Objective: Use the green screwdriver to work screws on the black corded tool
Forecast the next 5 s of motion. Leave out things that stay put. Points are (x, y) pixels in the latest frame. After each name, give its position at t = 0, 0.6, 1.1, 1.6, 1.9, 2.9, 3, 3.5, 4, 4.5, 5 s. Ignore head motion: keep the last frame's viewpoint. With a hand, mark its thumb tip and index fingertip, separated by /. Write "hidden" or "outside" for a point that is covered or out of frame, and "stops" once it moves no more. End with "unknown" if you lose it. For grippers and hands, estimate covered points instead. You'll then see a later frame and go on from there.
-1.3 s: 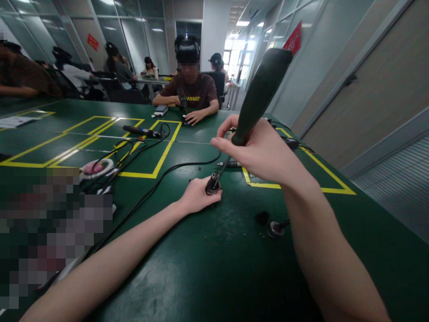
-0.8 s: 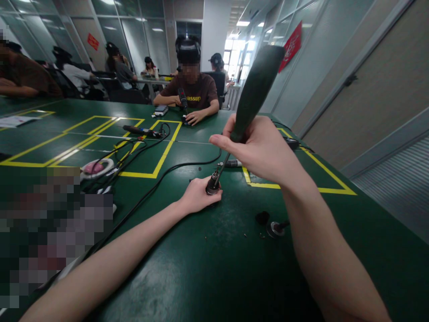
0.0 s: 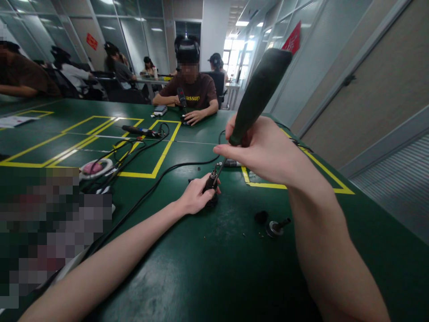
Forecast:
green-handled screwdriver: (245, 121) (258, 106) (240, 113) (236, 116) (241, 110) (242, 110) (242, 108) (253, 103) (258, 108) (261, 108) (286, 104)
black corded tool: (211, 186) (209, 187) (208, 187) (206, 187) (203, 187) (207, 190) (206, 190) (205, 192) (205, 192) (205, 192) (205, 188)
small metal screw: hidden hidden hidden hidden hidden hidden (208, 169) (212, 223) (207, 237) stops
left hand: (213, 191)/(218, 187) (211, 186)/(214, 187) (215, 180)/(211, 189) (212, 178)/(215, 176) (207, 180)/(205, 167) (210, 179)/(209, 182) (212, 181)/(209, 183) (215, 226)/(208, 224) (209, 231)/(207, 236) (198, 194)/(196, 178) (216, 191)/(209, 189)
right hand: (212, 150)/(226, 144) (220, 129)/(221, 132) (220, 136)/(217, 138) (220, 138)/(217, 140) (221, 138)/(219, 140) (221, 136)/(223, 140) (220, 135)/(223, 141) (220, 132)/(221, 134) (218, 132)/(222, 134) (225, 128)/(237, 114) (268, 77)/(256, 109)

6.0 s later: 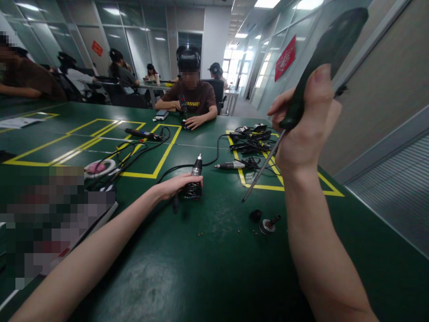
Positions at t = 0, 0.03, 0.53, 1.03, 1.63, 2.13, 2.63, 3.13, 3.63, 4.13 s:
green-handled screwdriver: (302, 103) (302, 103) (283, 130) (306, 181) (245, 212) (296, 206) (320, 208) (321, 196) (281, 174) (273, 166)
black corded tool: (194, 181) (193, 179) (185, 177) (182, 175) (180, 174) (186, 180) (190, 189) (188, 184) (194, 193) (196, 194)
left hand: (205, 180)/(201, 185) (203, 176)/(200, 183) (195, 178)/(193, 175) unknown
right hand: (325, 54)/(269, 120) (329, 53)/(271, 119) (279, 113)/(279, 132) (297, 174)/(296, 177) (240, 215)/(236, 211) (282, 203)/(280, 201) (309, 201)/(304, 199) (316, 183)/(312, 187) (273, 163)/(289, 165) (261, 163)/(275, 158)

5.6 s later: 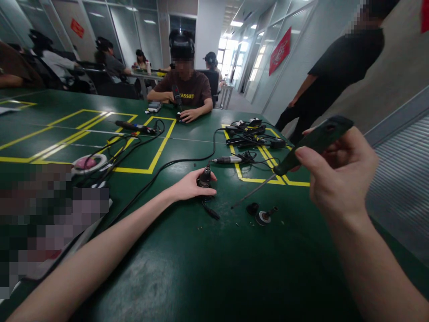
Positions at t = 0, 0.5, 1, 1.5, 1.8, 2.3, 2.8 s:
green-handled screwdriver: (296, 157) (224, 120) (144, 101) (132, 101) (157, 115) (165, 121) (164, 119)
black corded tool: (205, 183) (208, 193) (204, 183) (217, 192) (227, 204) stops
left hand: (217, 193)/(214, 181) (232, 174)/(216, 172) (184, 114)/(173, 117) (156, 62)/(155, 119) (189, 105)/(173, 136) (195, 112)/(185, 122) (165, 72)/(181, 121)
right hand: (290, 148)/(308, 142) (204, 111)/(223, 101) (193, 189)/(195, 178) (205, 203)/(211, 201) (214, 212)/(216, 211) stops

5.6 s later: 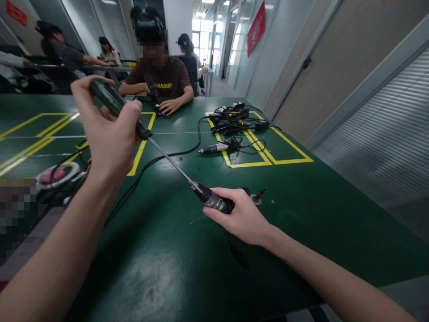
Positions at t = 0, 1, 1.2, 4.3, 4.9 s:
green-handled screwdriver: (136, 125) (131, 124) (137, 117) (157, 187) (157, 187)
black corded tool: (214, 200) (219, 196) (220, 195) (194, 200) (194, 200)
left hand: (138, 101)/(104, 89) (112, 94)/(73, 70) (116, 99)/(81, 54) unknown
right hand: (203, 209)/(205, 211) (207, 201)/(207, 202) (208, 200)/(208, 202) outside unknown

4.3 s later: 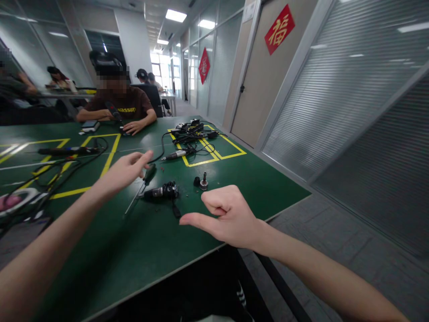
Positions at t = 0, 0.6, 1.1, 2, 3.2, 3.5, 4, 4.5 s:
right hand: (173, 220)/(226, 212) (177, 255)/(238, 249) (183, 292)/(246, 275) (213, 318)/(222, 282) (167, 261)/(174, 249) (146, 214)/(148, 204) (141, 213)/(142, 200) (141, 211)/(141, 202)

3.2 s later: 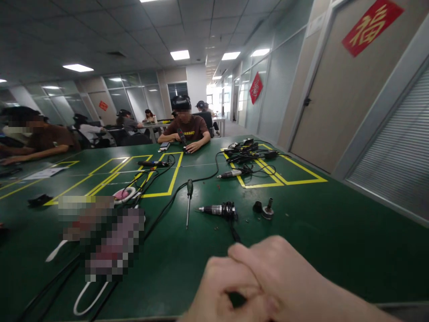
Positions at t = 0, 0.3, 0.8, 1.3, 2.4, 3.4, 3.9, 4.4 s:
left hand: (287, 313)/outside (239, 221)/(232, 242) (238, 225)/(240, 230) (233, 217)/(233, 232) (223, 214)/(236, 227) (236, 225)/(243, 228) (234, 228)/(243, 231) (232, 224)/(236, 234)
right hand: (228, 290)/(235, 279) (210, 226)/(210, 217) (208, 224)/(206, 212) (207, 222)/(205, 213) (210, 220)/(211, 204) (214, 217)/(206, 206) (211, 222)/(203, 207) (204, 228)/(197, 207)

